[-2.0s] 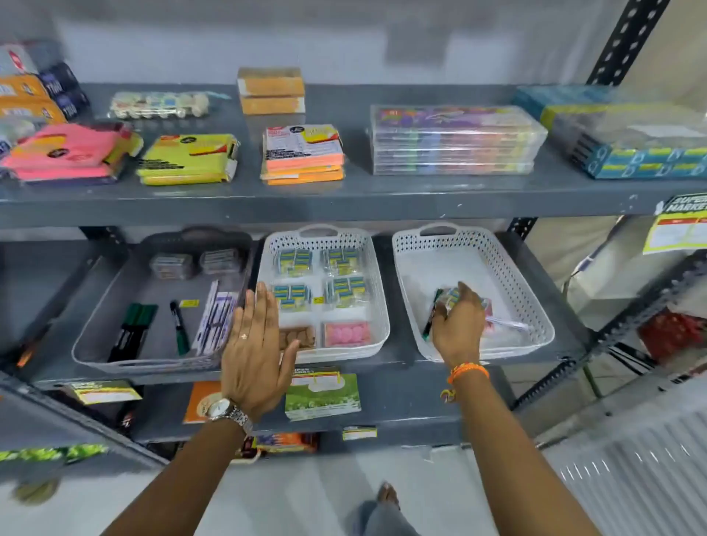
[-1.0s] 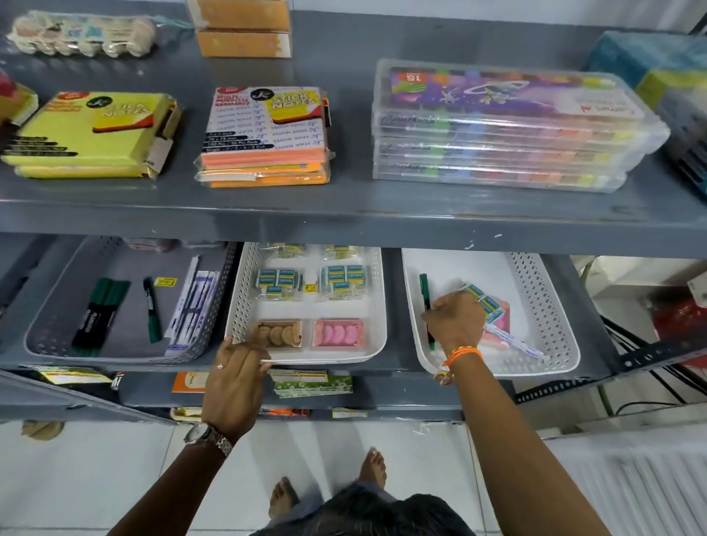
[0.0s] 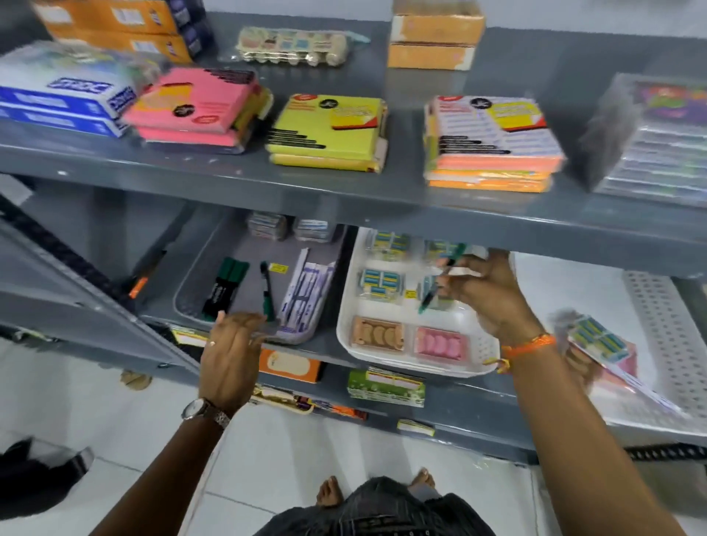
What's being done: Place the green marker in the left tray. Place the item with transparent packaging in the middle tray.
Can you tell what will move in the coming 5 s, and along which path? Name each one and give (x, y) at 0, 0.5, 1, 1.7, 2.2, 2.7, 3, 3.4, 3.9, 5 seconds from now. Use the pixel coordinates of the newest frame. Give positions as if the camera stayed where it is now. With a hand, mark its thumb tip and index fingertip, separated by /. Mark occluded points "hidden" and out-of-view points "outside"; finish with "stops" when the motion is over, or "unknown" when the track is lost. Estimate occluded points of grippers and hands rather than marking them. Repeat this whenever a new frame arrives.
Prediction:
green marker: (441, 279) (247, 277) (237, 289) stops
transparent pack of blue-green erasers: (598, 339) (598, 339) (598, 339) (598, 339) (598, 339) (586, 333) (584, 326) (499, 267) (379, 273) (374, 279)
long white strip pack: (634, 384) (634, 384) (634, 384) (634, 384) (634, 384) (634, 384) (634, 384) (634, 384) (634, 384) (570, 353)
left hand: (253, 335)/(260, 321) (231, 331)/(235, 331) (232, 328)/(239, 330) (278, 337)/(278, 315) (295, 341)/(306, 321) stops
right hand: (441, 285)/(455, 250) (261, 263)/(260, 263) (241, 273)/(255, 261) (351, 254)/(354, 249) (563, 319)/(587, 307) (573, 346)/(600, 353) (575, 343)/(589, 338) (497, 290)/(510, 265) (387, 290)/(388, 263) (552, 357)/(559, 346)

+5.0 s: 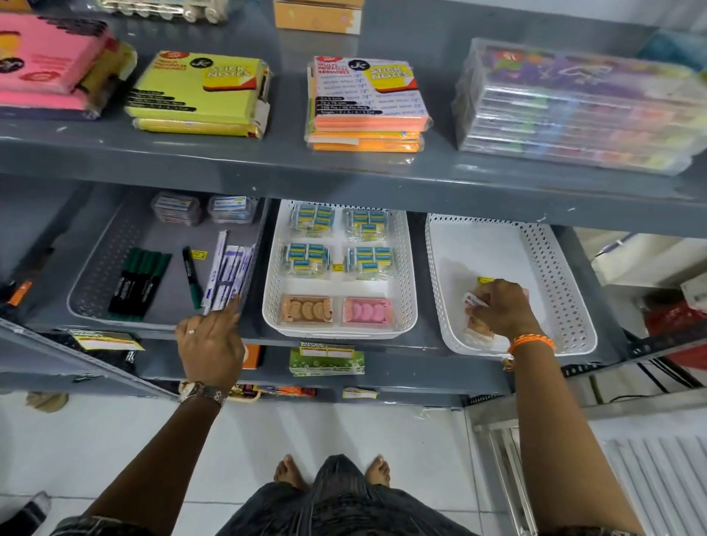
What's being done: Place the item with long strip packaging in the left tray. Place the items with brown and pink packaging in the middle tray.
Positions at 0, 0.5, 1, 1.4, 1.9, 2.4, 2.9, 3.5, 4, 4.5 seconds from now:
long white strip pack: (482, 305) (484, 302) (353, 253) (228, 249) (222, 279) (236, 277) stops
brown pack: (478, 325) (478, 325) (478, 325) (478, 325) (478, 325) (478, 325) (478, 325) (482, 303) (478, 293) (403, 265)
left hand: (224, 323)/(230, 302) (224, 321)/(229, 303) (205, 325)/(214, 301) (197, 322)/(197, 315) (186, 322)/(183, 329) (212, 323)/(213, 303) (220, 332)/(232, 297) stops
right hand: (466, 311)/(472, 300) (473, 264)/(471, 264) (376, 212)/(380, 204) (237, 207)/(238, 210) (220, 253)/(235, 239) (254, 242)/(260, 231) (451, 287)/(454, 274) (454, 308)/(487, 310) (472, 318)/(491, 308) (411, 284)/(410, 270)

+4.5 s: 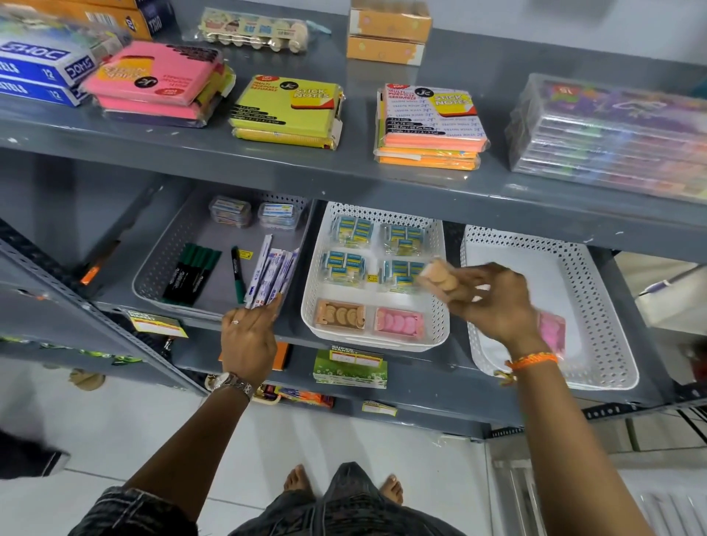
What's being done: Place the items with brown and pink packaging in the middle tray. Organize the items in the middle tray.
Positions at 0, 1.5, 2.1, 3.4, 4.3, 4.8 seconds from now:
brown pack: (440, 280) (340, 309) (340, 309) (351, 312) (342, 310) (342, 310)
pink pack: (551, 332) (528, 317) (466, 284) (391, 316) (404, 315) (404, 315)
left hand: (261, 323)/(274, 297) (260, 325)/(274, 297) (261, 325)/(274, 299) (331, 323)/(335, 313) (338, 287)/(350, 243) (340, 287)/(346, 259)
right hand: (446, 299)/(446, 285) (517, 334)/(545, 328) (466, 307)/(470, 279) (403, 337)/(393, 307) (412, 289)/(405, 253) (411, 296)/(406, 274)

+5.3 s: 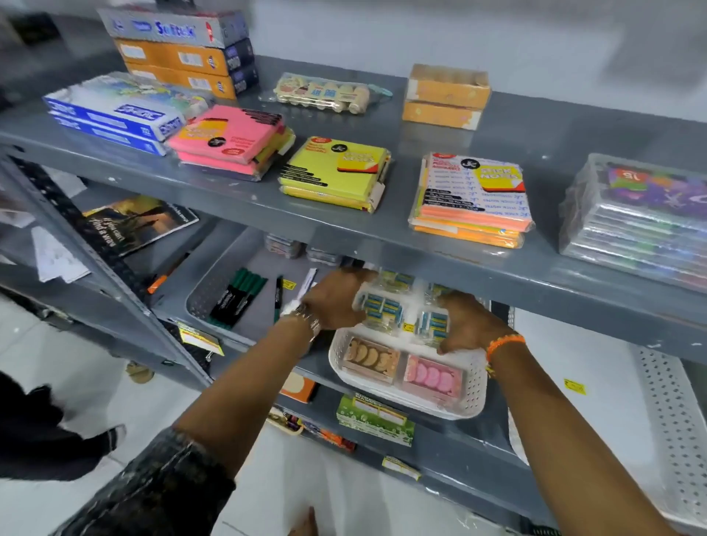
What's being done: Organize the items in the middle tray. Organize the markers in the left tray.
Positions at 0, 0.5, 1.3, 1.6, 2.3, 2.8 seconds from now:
green marker: (278, 300) (278, 300) (268, 292) (252, 295) hidden hidden
left hand: (365, 316)/(372, 283) (206, 301)/(190, 276) (200, 299)/(197, 275) (204, 302)/(198, 275) (256, 296)/(260, 273) (260, 291)/(271, 269)
right hand: (435, 354)/(435, 303) (275, 321)/(286, 307) (281, 292)/(276, 288) (262, 298)/(261, 285) (290, 300)/(297, 294) (285, 316)/(282, 311)

